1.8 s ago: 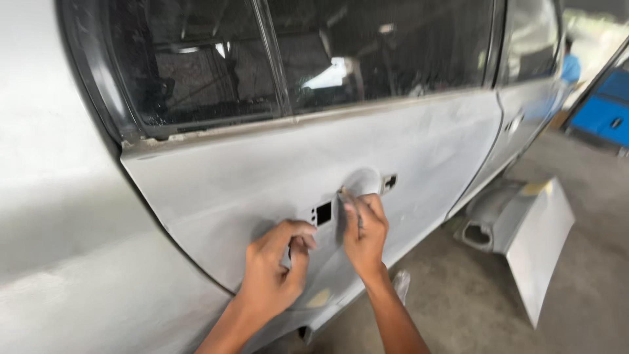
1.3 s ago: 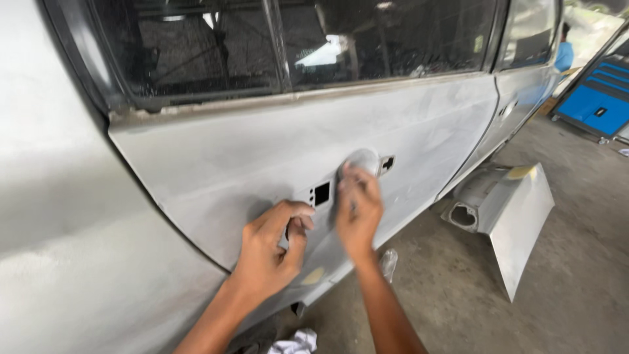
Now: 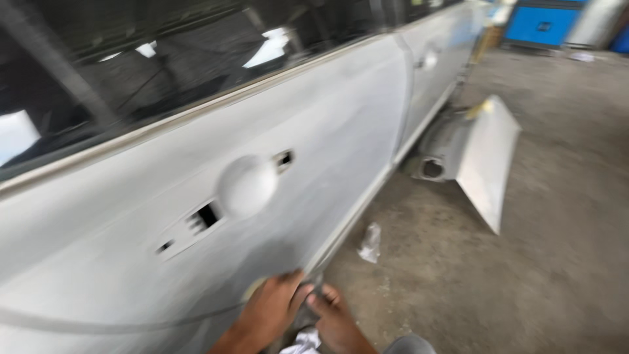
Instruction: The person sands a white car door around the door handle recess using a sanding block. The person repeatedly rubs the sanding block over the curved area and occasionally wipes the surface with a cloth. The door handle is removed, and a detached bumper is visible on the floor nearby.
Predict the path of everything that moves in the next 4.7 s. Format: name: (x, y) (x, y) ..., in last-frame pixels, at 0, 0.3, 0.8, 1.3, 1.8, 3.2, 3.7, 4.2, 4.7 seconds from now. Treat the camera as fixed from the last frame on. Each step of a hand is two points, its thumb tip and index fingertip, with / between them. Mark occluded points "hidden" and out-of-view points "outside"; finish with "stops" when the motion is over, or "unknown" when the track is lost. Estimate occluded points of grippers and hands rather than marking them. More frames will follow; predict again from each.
gray sandpaper sanding pad: (311, 295) (319, 295) (301, 282) (277, 264) (319, 330) (313, 206) (264, 180) (260, 178) (270, 160)
left hand: (306, 288)/(297, 278) (320, 303)/(312, 292) (290, 245)/(277, 225) (268, 273)/(273, 252) (319, 331)/(314, 320) (290, 327)/(290, 326) (306, 337)/(303, 332) (302, 324)/(301, 322) (281, 325)/(281, 318)
right hand: (317, 289)/(307, 286) (326, 304)/(320, 307) (324, 331)/(321, 322) outside/(297, 327) (313, 341)/(311, 310) (300, 218)/(307, 212) (258, 187)/(269, 176) (252, 183)/(267, 175) (252, 182)/(270, 172)

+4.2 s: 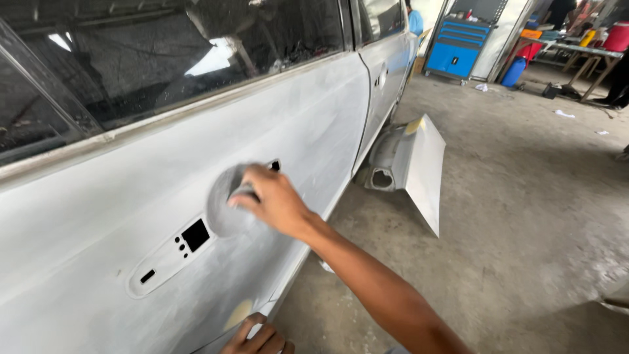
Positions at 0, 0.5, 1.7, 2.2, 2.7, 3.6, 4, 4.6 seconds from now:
gray sandpaper sanding pad: (242, 189) (254, 170) (246, 185) (273, 318) (278, 343) (223, 219) (239, 205) (236, 204)
left hand: (286, 349)/(284, 346) (267, 353)/(267, 345) (261, 341)/(258, 342) (260, 332)/(246, 322) (271, 323)/(263, 340) (259, 306)/(256, 311) (258, 308)/(258, 311) (260, 311)/(263, 312)
right hand: (232, 195)/(250, 186) (232, 194)/(253, 182) (237, 186)/(250, 172) (260, 315)/(266, 304) (278, 343)/(277, 315) (233, 212)/(226, 211) (248, 225)/(231, 209) (257, 237)/(229, 213)

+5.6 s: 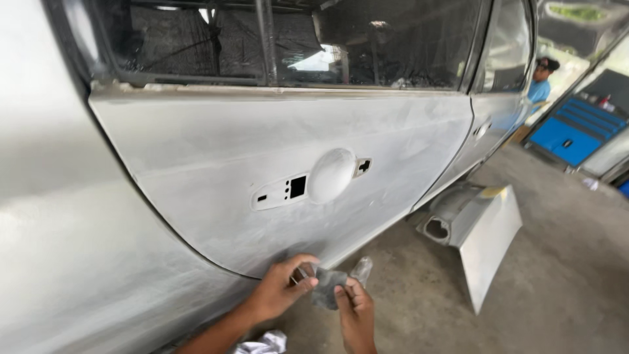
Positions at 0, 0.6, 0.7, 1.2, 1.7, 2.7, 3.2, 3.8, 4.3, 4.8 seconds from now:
gray sandpaper sanding pad: (329, 286) (326, 193) (319, 200) (312, 205) (316, 208) (315, 214) (332, 221) (357, 305) (355, 278) (328, 199)
left hand: (315, 278)/(313, 268) (297, 270)/(296, 272) (296, 270)/(294, 273) (296, 272)/(295, 274) (298, 275)/(296, 276) (296, 276)/(295, 276) (287, 278)/(286, 278) (259, 327)/(251, 327) (264, 329)/(250, 328) outside/(295, 347)
right hand: (338, 279)/(334, 272) (335, 220)/(334, 201) (332, 215)/(328, 196) (309, 216)/(314, 190) (312, 222)/(314, 194) (308, 221)/(314, 193) (332, 238)/(331, 219) (351, 313)/(349, 337) (347, 282)/(340, 284) (326, 206)/(327, 203)

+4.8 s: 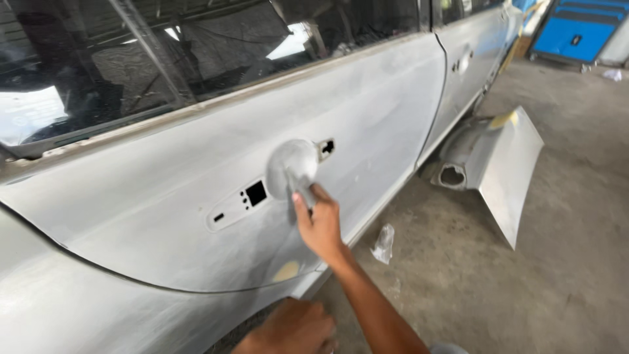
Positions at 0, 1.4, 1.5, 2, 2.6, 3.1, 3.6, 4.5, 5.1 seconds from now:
gray sandpaper sanding pad: (302, 190) (328, 296) (334, 300) (267, 207) (296, 196) (266, 215) (304, 183) (327, 297) (358, 284)
left hand: (329, 343)/(308, 338) (326, 303)/(316, 296) (329, 305)/(322, 295) (317, 309)/(308, 297) (270, 293)/(257, 310) (226, 304)/(213, 343) (239, 300)/(220, 332) (314, 292)/(305, 267) (323, 265)/(310, 239)
right hand: (301, 198)/(303, 194) (335, 301)/(331, 308) (332, 300)/(329, 306) (299, 221)/(287, 204) (311, 218)/(291, 193) (300, 218)/(279, 201) (321, 204)/(299, 179) (331, 296)/(320, 294) (348, 279)/(344, 270)

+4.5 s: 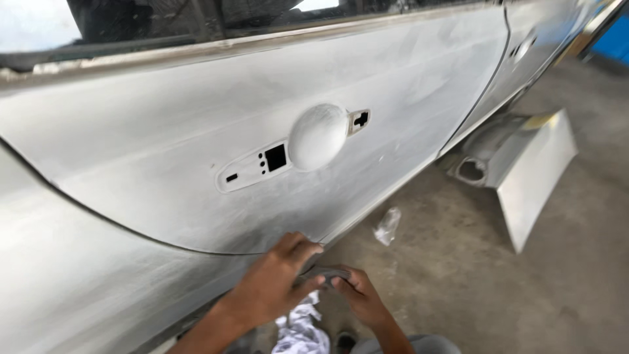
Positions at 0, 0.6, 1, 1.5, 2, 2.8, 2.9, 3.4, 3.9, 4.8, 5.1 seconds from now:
gray sandpaper sanding pad: (328, 274) (364, 267) (312, 152) (319, 150) (335, 139) (322, 139) (320, 158) (330, 142) (311, 153) (315, 134) (305, 122)
left hand: (319, 272)/(314, 244) (332, 244)/(322, 213) (300, 254)/(296, 231) (329, 255)/(313, 257) (316, 261)/(305, 254) (304, 262)/(289, 258) (309, 262)/(292, 260) (294, 255)/(283, 255) (293, 257)/(283, 256) (302, 259)/(294, 257) (295, 256)/(287, 255)
right hand: (333, 274)/(322, 269) (354, 261)/(351, 250) (318, 170)/(319, 151) (323, 166)/(306, 141) (345, 159)/(316, 139) (332, 167)/(312, 152) (332, 170)/(310, 153) (333, 162)/(312, 141) (329, 149)/(324, 129) (328, 141)/(336, 109) (328, 134)/(336, 106)

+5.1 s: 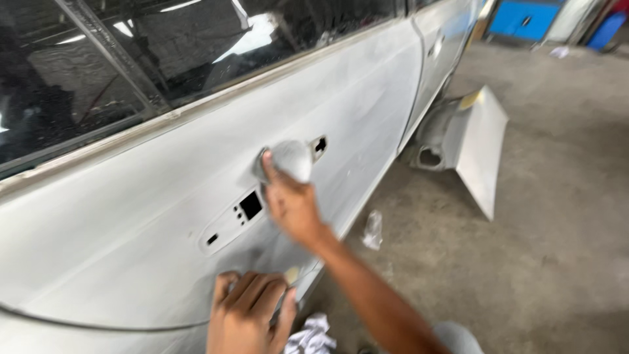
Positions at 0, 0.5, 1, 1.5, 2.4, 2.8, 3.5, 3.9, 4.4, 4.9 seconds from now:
gray sandpaper sanding pad: (263, 167) (276, 171) (294, 161) (284, 164) (271, 181) (282, 167) (275, 173) (272, 169) (280, 173) (294, 163)
left hand: (287, 292)/(279, 294) (283, 287)/(274, 292) (298, 282)/(289, 285) (297, 282)/(288, 291) (287, 287)/(278, 292) (286, 286)/(278, 289) (281, 280)/(275, 282) stops
right hand: (287, 172)/(287, 147) (280, 176)/(279, 148) (275, 183)/(267, 160) (286, 178)/(280, 155) (283, 179)/(272, 160) (286, 177)/(279, 157) (279, 170)/(274, 152) (282, 168)/(273, 153) (283, 179)/(278, 156) (290, 184)/(277, 171)

